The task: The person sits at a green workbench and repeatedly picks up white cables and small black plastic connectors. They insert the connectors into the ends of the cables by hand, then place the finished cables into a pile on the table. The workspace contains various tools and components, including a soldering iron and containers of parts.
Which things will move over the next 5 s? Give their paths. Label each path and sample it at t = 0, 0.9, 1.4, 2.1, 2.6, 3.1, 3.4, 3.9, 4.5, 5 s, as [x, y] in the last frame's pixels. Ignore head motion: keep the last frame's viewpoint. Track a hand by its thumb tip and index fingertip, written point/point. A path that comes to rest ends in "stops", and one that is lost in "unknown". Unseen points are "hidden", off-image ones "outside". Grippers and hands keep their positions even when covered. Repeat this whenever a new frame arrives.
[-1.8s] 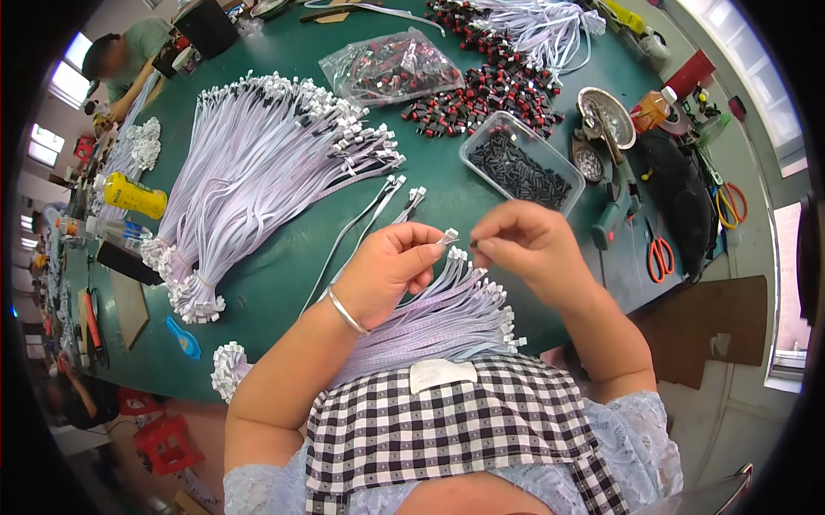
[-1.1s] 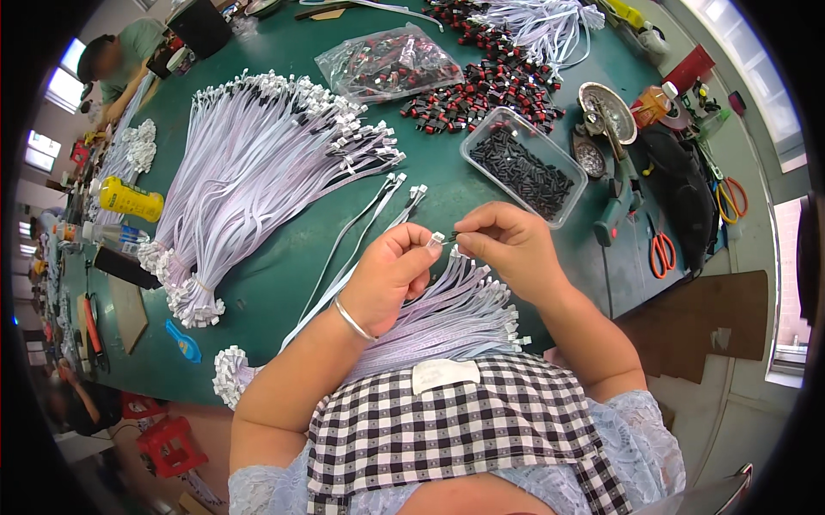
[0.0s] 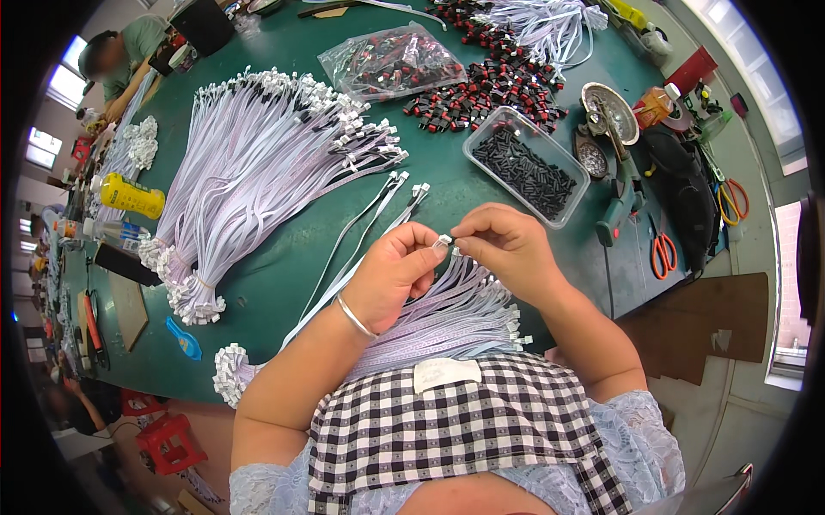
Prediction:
white flat cable: [441, 242] [446, 247] [424, 188] hidden hidden hidden hidden hidden hidden hidden
white flat cable: hidden hidden hidden hidden [459, 256] [461, 265] [460, 251] [446, 249] [443, 249] [440, 251]
small black connector: hidden hidden hidden hidden hidden [509, 225] [498, 229] [485, 240] [470, 254] [461, 246]
left hand: [443, 247]/[439, 248] [436, 264]/[441, 237] [411, 199]/[405, 187] [449, 275]/[449, 259] [450, 266]/[455, 252] [455, 277]/[459, 258] [459, 265]/[465, 261] [447, 262]/[454, 258] [445, 264]/[445, 255] [440, 258]/[441, 255]
right hand: [462, 244]/[457, 233] [459, 248]/[452, 239] [477, 199]/[466, 174] [533, 174]/[534, 166] [526, 173]/[529, 173] [515, 225]/[508, 223] [508, 224]/[500, 226] [483, 258]/[491, 257] [477, 248]/[475, 249] [467, 241]/[462, 240]

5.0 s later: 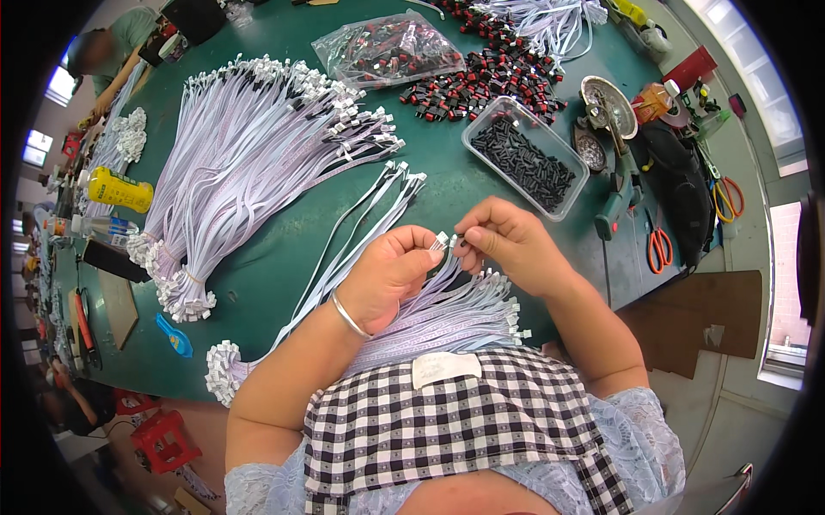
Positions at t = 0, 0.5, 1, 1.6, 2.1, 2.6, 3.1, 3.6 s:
white flat cable: [438, 243] [438, 243] [440, 243] [442, 243] [452, 241] [388, 177] hidden hidden
white flat cable: hidden hidden hidden hidden hidden hidden [444, 258] [437, 226]
small black connector: [460, 238] [451, 237] [450, 240] [444, 248] hidden hidden hidden hidden
left hand: [438, 250]/[440, 247] [439, 251]/[438, 248] [441, 252]/[437, 245] [445, 257]/[440, 244] [440, 255]/[439, 233] [380, 184]/[372, 174] [429, 272]/[427, 266] [428, 234]/[439, 229]
right hand: [466, 233]/[461, 231] [459, 235]/[457, 230] [457, 244]/[450, 232] [454, 252]/[453, 197] [454, 259]/[443, 192] [540, 172]/[537, 158] [540, 158]/[537, 155] [495, 357]/[488, 354]

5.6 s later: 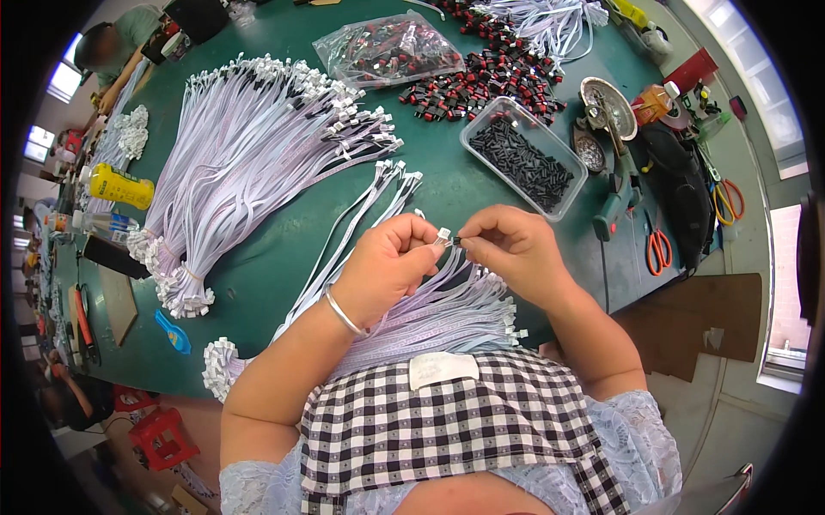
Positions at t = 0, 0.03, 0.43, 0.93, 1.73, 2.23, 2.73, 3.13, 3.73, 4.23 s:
white flat cable: [440, 238] [440, 238] [440, 240] [443, 243] [407, 191] hidden hidden hidden hidden hidden
white flat cable: hidden hidden hidden hidden hidden hidden [444, 263] [448, 245] [457, 244] [447, 242]
small black connector: [456, 239] [456, 240] [455, 241] [451, 246] [410, 196] hidden hidden hidden hidden hidden
left hand: [439, 248]/[440, 245] [439, 248]/[441, 245] [438, 249]/[440, 246] [444, 261]/[448, 245] [398, 210]/[398, 191] [428, 282]/[421, 267] [434, 281]/[437, 263] [443, 263]/[447, 248] [447, 248]/[455, 222] [449, 253]/[444, 241]
right hand: [467, 245]/[465, 237] [467, 245]/[465, 236] [468, 246]/[465, 236] [463, 250]/[460, 240] [463, 208]/[453, 174] [534, 172]/[532, 169] [538, 162]/[528, 158] [538, 158]/[537, 154] [532, 169]/[523, 160] [525, 169]/[524, 167]

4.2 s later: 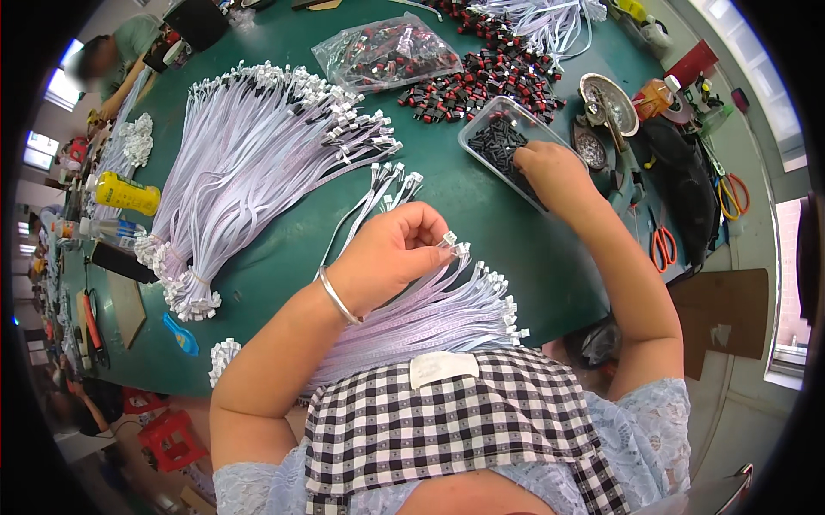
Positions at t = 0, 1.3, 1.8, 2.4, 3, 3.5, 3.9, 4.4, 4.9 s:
white flat cable: [446, 242] hidden [438, 235] [440, 237] [439, 235] [445, 237] [443, 242] [388, 197] hidden
small black connector: hidden [458, 231] [453, 234] [450, 237] [443, 244] [437, 248] hidden hidden hidden
right hand: [526, 167]/[525, 165] [468, 234]/[464, 221] [462, 237]/[457, 226] [462, 239]/[458, 231] [452, 248]/[446, 238] [449, 241]/[447, 242] [441, 252]/[444, 256] [471, 191]/[468, 165] [534, 152]/[531, 145]

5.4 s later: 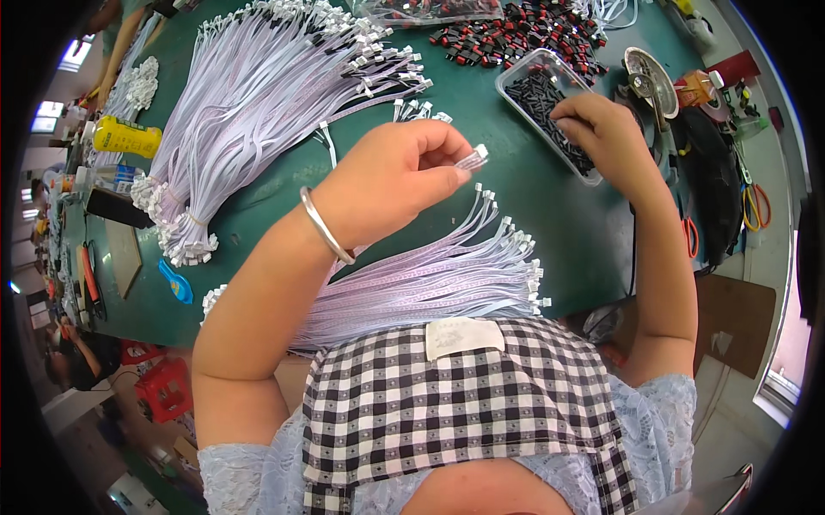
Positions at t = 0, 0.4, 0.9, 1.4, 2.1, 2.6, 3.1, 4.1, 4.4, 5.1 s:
white flat cable: [470, 160] [470, 196] [469, 202] [462, 196] [463, 196] [464, 197] [469, 203] [432, 136] hidden hidden
small black connector: hidden hidden [528, 189] [496, 194] [485, 195] [483, 200] [486, 212] hidden hidden hidden
left hand: [461, 178]/[464, 163] [473, 208]/[477, 202] [474, 214]/[474, 211] [469, 210]/[468, 205] [467, 209]/[470, 204] [468, 208]/[471, 203] [465, 223]/[472, 208] [427, 153]/[422, 140] [439, 157]/[427, 143] [466, 212]/[479, 198]
right hand: [566, 124]/[562, 117] [524, 204]/[523, 197] [536, 188]/[526, 185] [502, 191]/[492, 186] [492, 198]/[489, 189] [491, 200]/[487, 196] [494, 211]/[490, 205] [517, 123]/[509, 98] [581, 137]/[582, 122] [579, 127]/[569, 115]

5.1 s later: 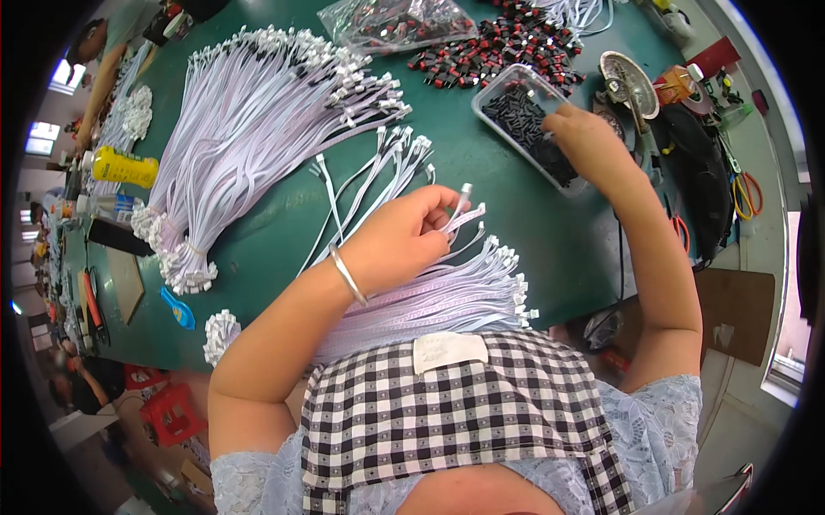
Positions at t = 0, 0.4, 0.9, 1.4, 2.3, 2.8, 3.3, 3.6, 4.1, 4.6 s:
white flat cable: [467, 216] [468, 218] [460, 216] [449, 206] [456, 208] [445, 202] [449, 205] [447, 203] [448, 204] [452, 210]
white flat cable: [460, 202] [435, 209] [421, 207] [407, 205] [413, 206] [403, 203] [403, 207] [401, 207] [404, 207] [410, 205]
small black connector: hidden hidden hidden [493, 192] [478, 195] [469, 197] [463, 198] [462, 202] [461, 206] hidden
left hand: [449, 233]/[462, 219] [457, 229]/[469, 215] [448, 224]/[454, 219] [446, 216]/[446, 212] [448, 214]/[452, 208] [445, 211]/[444, 206] [446, 214]/[448, 208] [446, 212]/[446, 207] [447, 213]/[449, 208] [442, 228]/[443, 202]
right hand: [558, 139]/[548, 128] [543, 142]/[538, 135] [549, 137]/[546, 131] [506, 199]/[509, 189] [513, 208]/[504, 195] [478, 199]/[472, 186] [473, 202]/[470, 190] [472, 208]/[469, 196] [472, 209]/[467, 201] [461, 224]/[458, 189]

